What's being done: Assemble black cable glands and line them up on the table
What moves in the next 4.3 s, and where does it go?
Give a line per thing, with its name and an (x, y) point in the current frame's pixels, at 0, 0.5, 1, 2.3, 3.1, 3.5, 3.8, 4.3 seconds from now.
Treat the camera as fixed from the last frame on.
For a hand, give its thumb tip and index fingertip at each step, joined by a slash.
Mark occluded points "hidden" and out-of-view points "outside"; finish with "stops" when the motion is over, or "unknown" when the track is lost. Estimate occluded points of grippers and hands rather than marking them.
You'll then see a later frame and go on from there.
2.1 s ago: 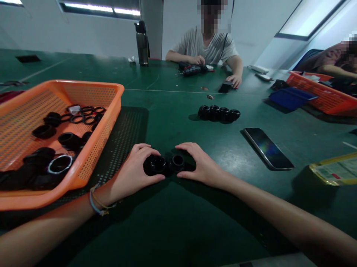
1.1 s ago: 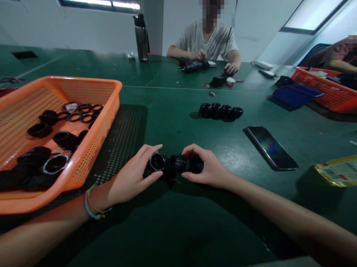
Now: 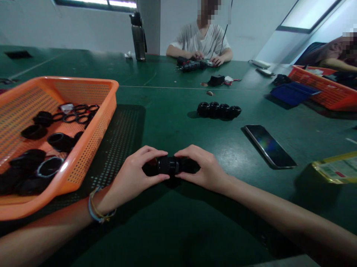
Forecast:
black cable gland cap nut: (163, 165) (163, 162) (162, 164) (160, 153) stops
black threaded cable gland body: (173, 165) (172, 163) (172, 165) (171, 152) stops
left hand: (167, 174)/(167, 157) (168, 172)/(167, 156) (168, 174)/(166, 158) (166, 162)/(163, 146) (163, 161)/(166, 145) stops
right hand: (176, 173)/(175, 161) (175, 171)/(170, 156) (180, 169)/(172, 160) (175, 158)/(170, 147) (176, 161)/(173, 147) stops

